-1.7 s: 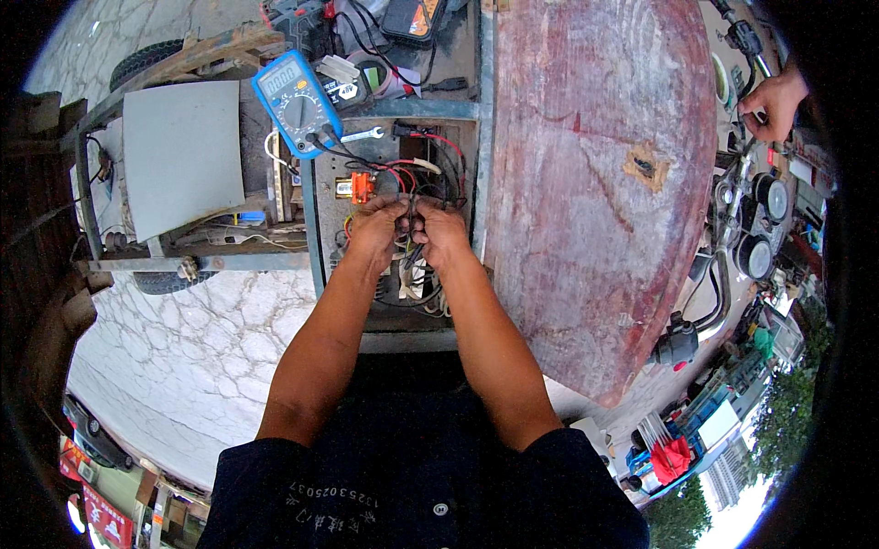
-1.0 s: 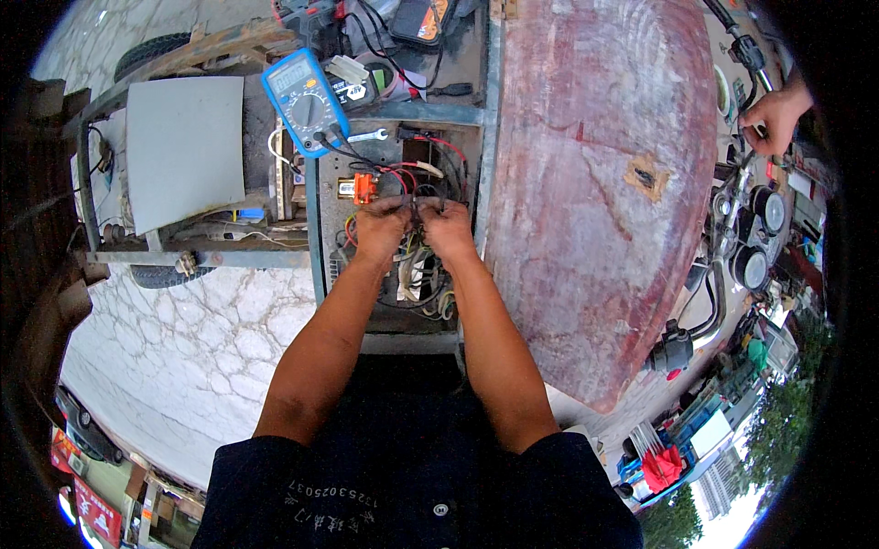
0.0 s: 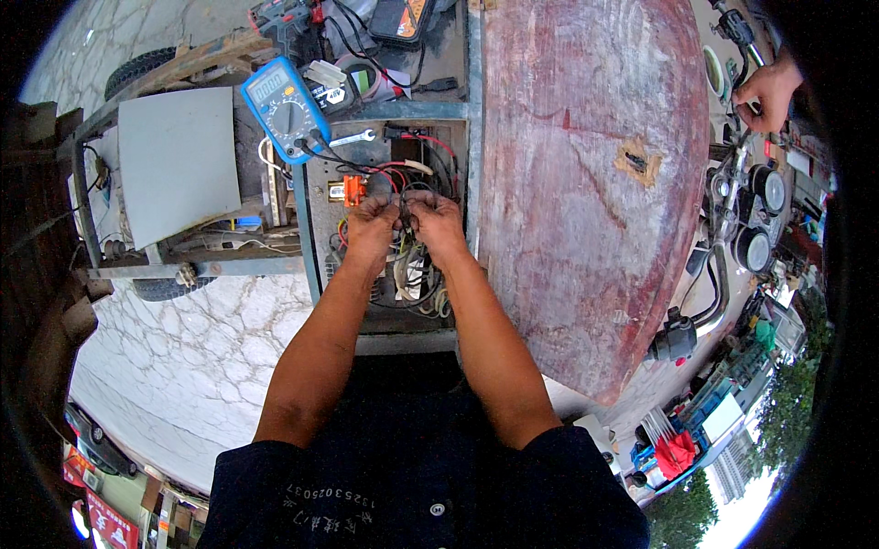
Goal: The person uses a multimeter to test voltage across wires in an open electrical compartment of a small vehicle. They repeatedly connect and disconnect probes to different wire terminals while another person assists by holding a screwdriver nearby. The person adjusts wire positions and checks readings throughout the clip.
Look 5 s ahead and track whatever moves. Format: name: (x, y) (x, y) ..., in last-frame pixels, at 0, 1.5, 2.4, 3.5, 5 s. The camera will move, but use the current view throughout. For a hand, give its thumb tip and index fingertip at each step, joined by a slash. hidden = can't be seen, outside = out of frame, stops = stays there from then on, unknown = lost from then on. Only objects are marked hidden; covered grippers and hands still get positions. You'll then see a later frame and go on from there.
black multimeter test probe: hidden hidden (426, 211) (445, 208) (525, 323)
left hand: (399, 208)/(402, 202) (402, 203)/(404, 201) (406, 199)/(405, 209) (422, 199)/(421, 201) (410, 182)/(404, 185)
right hand: (411, 203)/(403, 206) (411, 212)/(408, 205) (415, 208)/(413, 211) (437, 205)/(433, 200) (518, 280)/(514, 273)

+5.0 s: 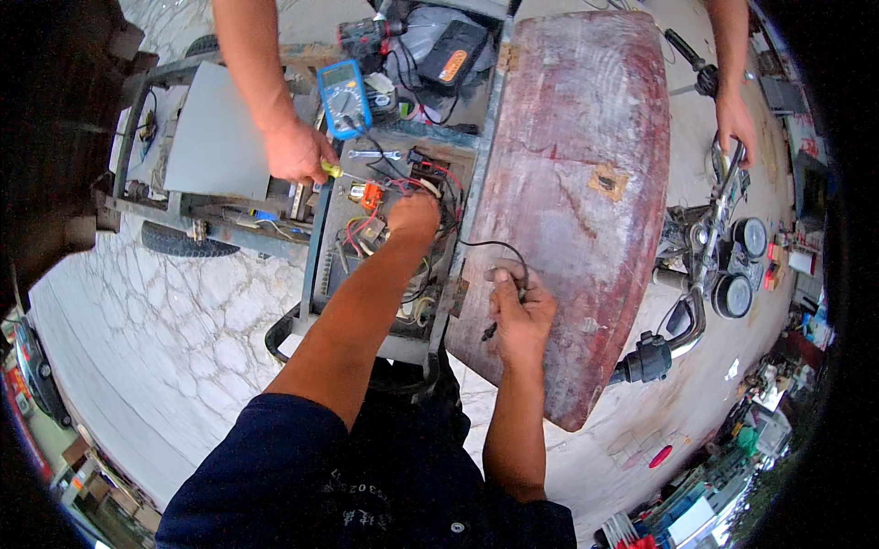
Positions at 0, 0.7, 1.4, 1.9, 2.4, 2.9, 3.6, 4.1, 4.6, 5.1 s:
black multimeter test probe: (500, 318) (469, 349) (448, 317) (450, 326) (439, 271) (436, 254) (429, 241) stops
bundle of coloured wires: (412, 236) (407, 250) (409, 249) (407, 252) (404, 254) (385, 253) (393, 249) stops
left hand: (426, 202)/(420, 206) (428, 239)/(417, 213) (401, 219)/(399, 225) (386, 222)/(387, 227) (388, 225)/(395, 226) (350, 260)/(359, 259) (379, 274)/(380, 263) (395, 269)/(393, 262) (370, 213)/(368, 209) (381, 210)/(384, 209)
right hand: (500, 273)/(497, 270) (477, 314)/(467, 309) (437, 301)/(432, 302) (440, 309)/(433, 311) (440, 251)/(433, 246) (425, 235)/(430, 235) (419, 228)/(417, 234) (405, 236)/(409, 234) (410, 236)/(413, 237) (420, 229)/(418, 231)

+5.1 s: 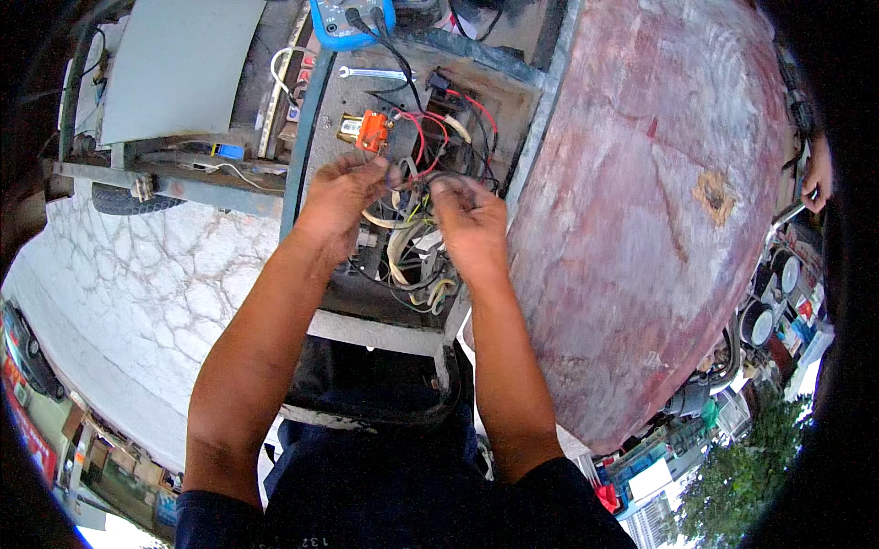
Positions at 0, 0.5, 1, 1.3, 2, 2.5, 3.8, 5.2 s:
black multimeter test probe: (448, 206) (510, 331) (512, 301) (502, 287) (430, 149) (543, 314) (433, 270) (435, 282)
left hand: (381, 160)/(383, 156) (376, 178)/(379, 171) (373, 173)/(381, 169) (391, 193)/(400, 187) (406, 207)/(410, 200) (387, 189)/(388, 183) (395, 204)/(394, 182) (386, 186)/(398, 180)
right hand: (439, 191)/(433, 191) (571, 290)/(527, 286) (578, 312)/(514, 283) (585, 286)/(511, 277) (432, 145)/(428, 140) (590, 279)/(576, 261) (475, 217)/(432, 221) (486, 238)/(444, 234)

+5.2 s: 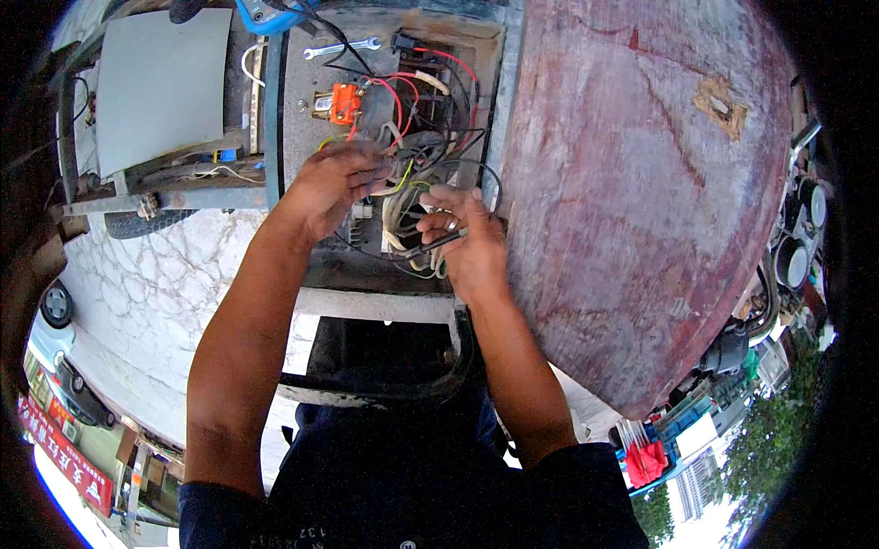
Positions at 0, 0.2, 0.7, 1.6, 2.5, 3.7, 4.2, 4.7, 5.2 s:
black multimeter test probe: (431, 244) (442, 245) (478, 252) (485, 257) (519, 278) (494, 346) (492, 341) (497, 348) (506, 353)
bundle of coloured wires: (402, 185) (401, 183) (401, 188) (408, 182) (406, 183) (398, 162) (393, 171) (406, 178) (416, 190)
left hand: (367, 154)/(380, 146) (343, 138)/(374, 142) (296, 120)/(370, 139) (389, 145)/(386, 154) (386, 174)/(385, 172) (389, 145)/(386, 144) (387, 151)/(384, 149) (400, 158)/(393, 154) (409, 160)/(391, 163)
right hand: (477, 189)/(435, 193) (495, 196)/(447, 197) (539, 211)/(483, 202) (522, 200)/(482, 199) (562, 247)/(514, 236) (495, 333)/(494, 320) (494, 331)/(491, 320) (505, 335)/(488, 334) (510, 335)/(493, 332)

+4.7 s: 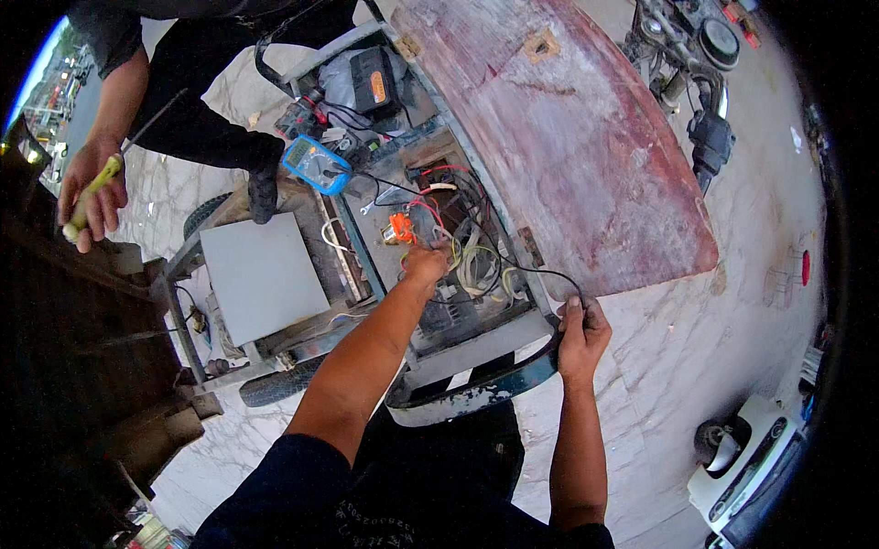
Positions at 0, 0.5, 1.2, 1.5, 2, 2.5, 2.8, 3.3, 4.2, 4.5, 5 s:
bundle of coloured wires: (464, 257) (477, 261) (491, 258) (479, 254) (481, 257) (482, 259) (475, 257) (478, 257) (462, 257) stops
left hand: (453, 246)/(447, 246) (458, 244)/(450, 253) (469, 243)/(468, 258) (463, 241)/(465, 251) (463, 242)/(464, 254) (461, 240)/(462, 244) (456, 237)/(461, 241) (464, 249)/(462, 245) (445, 268)/(445, 258) (450, 275)/(447, 266) (418, 311)/(409, 316)
right hand: (576, 300)/(567, 310) (581, 298)/(572, 307) (589, 299)/(580, 312) (583, 297)/(574, 308) (584, 298)/(574, 304) (584, 299)/(575, 305) (583, 297)/(573, 308) (582, 297)/(572, 311) (576, 302)/(568, 307) (568, 310)/(561, 315) (561, 316)/(559, 322)

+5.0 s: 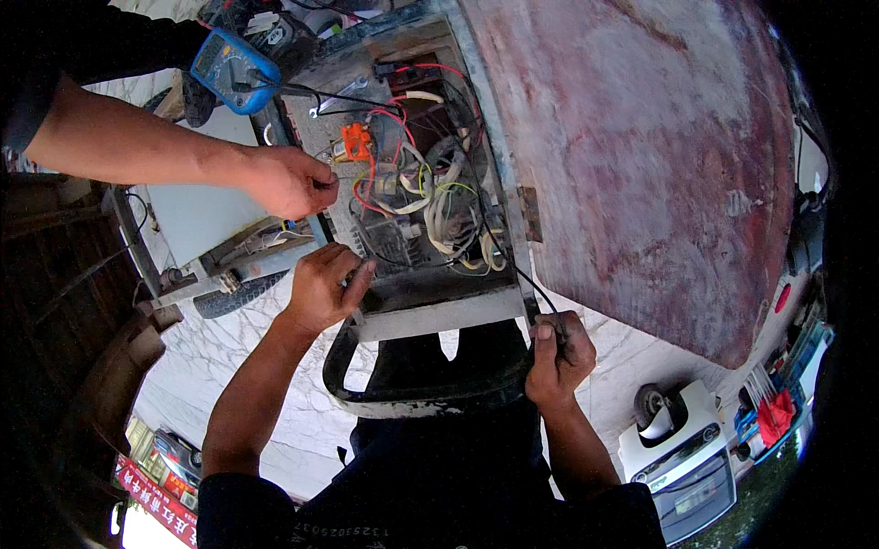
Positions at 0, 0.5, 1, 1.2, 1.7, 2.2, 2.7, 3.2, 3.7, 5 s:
black multimeter test probe: (560, 334) (562, 335) (564, 338) (564, 338) (562, 336) (562, 335) (563, 337) (563, 335) (519, 364) (465, 382)
bundle of coloured wires: (431, 198) (431, 198) (433, 198) (433, 196) (434, 197) (433, 197) (429, 197) (434, 197) (418, 212) (429, 196)
left hand: (368, 267)/(357, 273) (363, 242)/(363, 227) (395, 186)/(395, 179) (394, 180)/(395, 177) (382, 189)/(386, 185) (385, 193)/(389, 193) (373, 196)/(377, 194) (380, 210)/(389, 214) (489, 376)/(513, 339) (480, 400)/(451, 402)
right hand: (548, 325)/(542, 326) (548, 327)/(544, 323) (549, 330)/(545, 326) (547, 330)/(544, 326) (548, 329)/(543, 325) (548, 330)/(544, 325) (545, 331)/(543, 326) (547, 329)/(543, 324) (524, 374)/(526, 359) (425, 166)/(422, 160)

